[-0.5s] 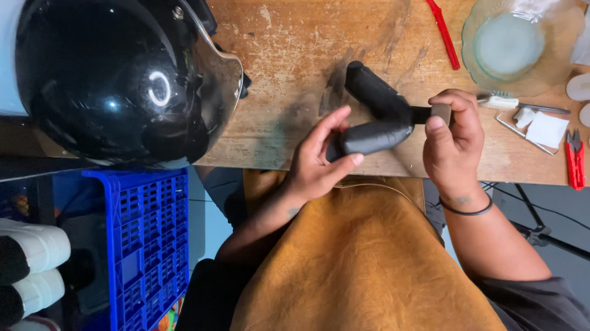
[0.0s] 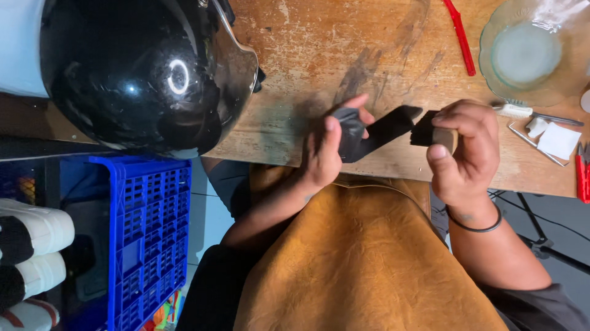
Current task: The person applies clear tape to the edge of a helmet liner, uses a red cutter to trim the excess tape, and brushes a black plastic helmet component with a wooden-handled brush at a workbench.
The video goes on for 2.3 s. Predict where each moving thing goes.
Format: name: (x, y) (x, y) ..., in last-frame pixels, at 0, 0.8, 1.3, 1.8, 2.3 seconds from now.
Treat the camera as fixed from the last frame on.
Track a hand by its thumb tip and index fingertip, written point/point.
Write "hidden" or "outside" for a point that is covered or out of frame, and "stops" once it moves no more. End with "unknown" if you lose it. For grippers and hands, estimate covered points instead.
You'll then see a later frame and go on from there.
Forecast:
black padded helmet liner piece: (361, 144) (347, 161) (344, 168) (375, 166) (359, 114)
wooden-handled brush with black bristles: (435, 135) (367, 164) (434, 116) (405, 120) (380, 117)
left hand: (329, 119)/(360, 96) (357, 169)/(349, 119) (327, 90)/(364, 95) (365, 107)/(375, 107) (356, 102)/(356, 103)
right hand: (419, 159)/(421, 126) (365, 175)/(368, 144) (421, 130)/(424, 106) (422, 129)/(418, 99) (368, 135)/(385, 104)

